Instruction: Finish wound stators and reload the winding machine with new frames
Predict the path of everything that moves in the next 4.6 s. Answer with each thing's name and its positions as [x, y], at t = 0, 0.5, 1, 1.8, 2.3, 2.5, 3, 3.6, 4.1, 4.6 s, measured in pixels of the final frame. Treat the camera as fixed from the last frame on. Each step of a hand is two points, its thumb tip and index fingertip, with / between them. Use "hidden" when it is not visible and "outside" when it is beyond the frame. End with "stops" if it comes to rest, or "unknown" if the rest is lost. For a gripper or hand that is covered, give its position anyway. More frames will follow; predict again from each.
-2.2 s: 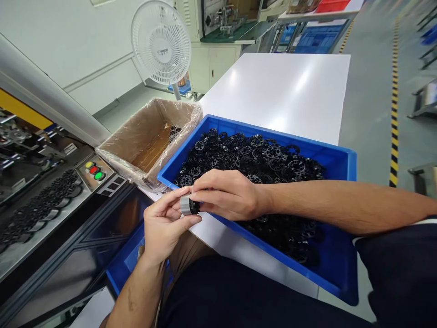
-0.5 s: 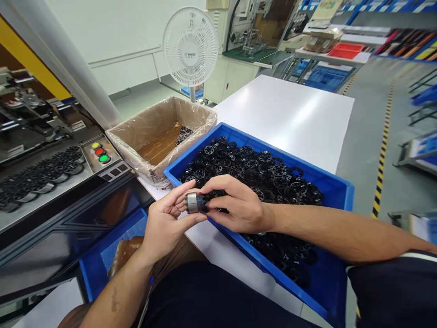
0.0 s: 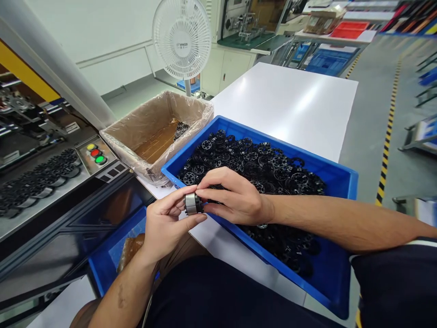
silver stator core: [191, 203] [195, 207] [40, 223] hidden hidden hidden hidden hidden hidden hidden
silver stator core: hidden hidden hidden hidden hidden hidden [158, 126] [178, 196] [194, 197] [193, 200]
left hand: [209, 216]/[197, 186] [210, 218]/[201, 188] [44, 223]/[41, 216] [68, 157]/[51, 142] [187, 134]/[184, 131] unknown
right hand: [202, 206]/[197, 198] [206, 208]/[198, 202] [201, 194]/[180, 182] [214, 183]/[203, 177] [218, 188]/[206, 183] [216, 187]/[209, 186] [206, 174]/[202, 176] [198, 203]/[205, 196] [205, 204]/[204, 199] [204, 209]/[200, 193]

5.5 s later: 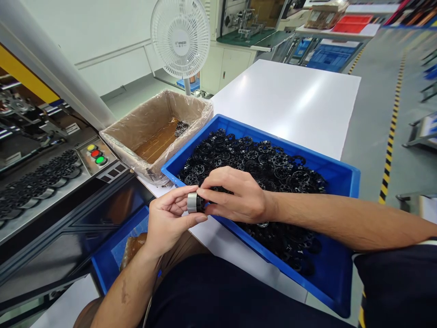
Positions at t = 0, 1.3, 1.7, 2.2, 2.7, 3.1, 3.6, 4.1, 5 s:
silver stator core: [193, 202] [166, 193] [186, 210] [161, 210] [193, 205] [188, 207] [190, 209] [190, 210] [191, 213]
black plastic stator frame: [201, 203] [168, 198] hidden hidden hidden hidden hidden hidden hidden
black plastic stator frame: hidden hidden hidden hidden [201, 206] [197, 207] [199, 210] [199, 211] [199, 215]
left hand: [209, 213]/[198, 187] [170, 200]/[168, 183] [194, 220]/[190, 197] [177, 218]/[167, 191] [213, 223]/[199, 191] [208, 221]/[193, 191] [208, 221]/[194, 192] [208, 222]/[196, 194] [207, 225]/[199, 191]
right hand: [205, 210]/[201, 197] [210, 179]/[195, 172] [199, 181]/[192, 177] [208, 167]/[207, 166] [203, 201]/[197, 199] [199, 216]/[193, 201] [203, 217]/[194, 204] [201, 222]/[195, 199] [202, 225]/[193, 200]

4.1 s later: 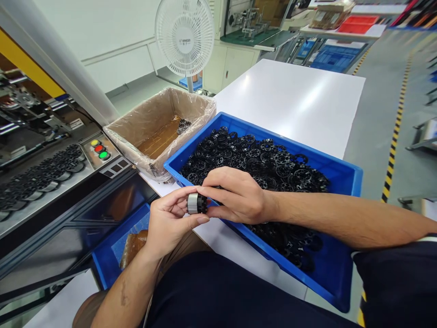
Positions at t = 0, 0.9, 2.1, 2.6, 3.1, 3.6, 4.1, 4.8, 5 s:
silver stator core: [193, 203] [194, 207] [108, 216] hidden hidden hidden hidden hidden hidden
left hand: [211, 216]/[199, 188] [209, 218]/[202, 185] [98, 215]/[110, 207] outside [156, 125]/[155, 120] [187, 132]/[185, 128] [182, 118]/[182, 114] [213, 202]/[205, 172] [216, 208]/[207, 178]
right hand: [204, 215]/[198, 193] [205, 218]/[197, 193] [214, 178]/[205, 172] unknown

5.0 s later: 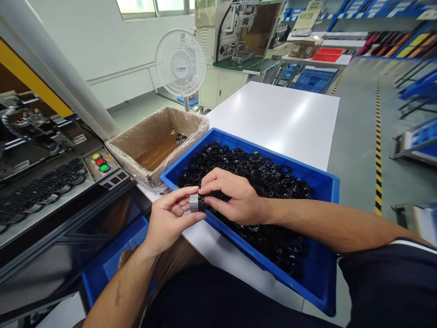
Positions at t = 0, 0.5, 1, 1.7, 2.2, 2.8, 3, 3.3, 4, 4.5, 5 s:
silver stator core: [195, 202] [189, 203] [189, 204] [163, 204] [161, 216] [187, 208] [185, 208] [184, 208] [185, 211] [187, 214] [187, 218]
black plastic stator frame: [202, 202] [198, 204] [197, 206] [165, 209] hidden hidden hidden hidden hidden hidden hidden
black plastic stator frame: hidden hidden hidden hidden hidden [196, 207] [192, 206] [192, 208] [193, 211] [194, 215] [195, 221]
left hand: [207, 215]/[197, 187] [201, 215]/[191, 187] [203, 219]/[191, 187] [168, 204]/[167, 193] [172, 220]/[170, 202] [202, 221]/[191, 193] [202, 219]/[190, 193] [202, 224]/[190, 193] [201, 224]/[191, 196] [203, 229]/[193, 199] [203, 229]/[196, 203]
right hand: [205, 197]/[200, 196] [201, 210]/[197, 196] [204, 205]/[196, 200] [211, 187]/[205, 186] [202, 190]/[204, 193] [196, 214]/[196, 212] [196, 212]/[194, 205] [195, 214]/[191, 202] [196, 220]/[192, 205] [198, 223]/[195, 208] [198, 225]/[193, 210]

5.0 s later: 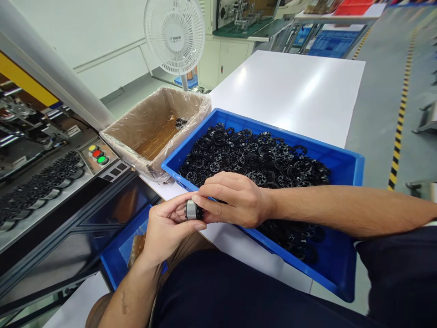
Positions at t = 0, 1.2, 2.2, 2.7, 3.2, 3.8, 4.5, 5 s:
silver stator core: [191, 210] [174, 205] hidden hidden hidden hidden hidden hidden
left hand: [209, 221]/[199, 193] [173, 205]/[177, 199] unknown
right hand: [203, 218]/[197, 201] [210, 196]/[190, 184] unknown

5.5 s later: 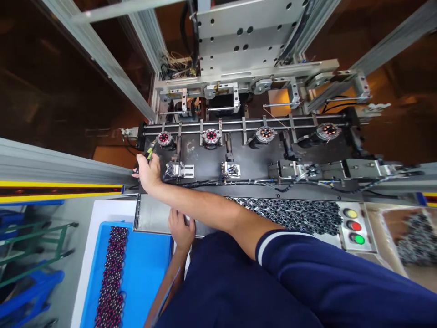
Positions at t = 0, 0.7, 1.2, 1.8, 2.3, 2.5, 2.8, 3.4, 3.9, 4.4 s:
green and black cutting pliers: [148, 175] [152, 156] [184, 167] [202, 156] [248, 194] [270, 169] [267, 161] [270, 158] [374, 169] [343, 158]

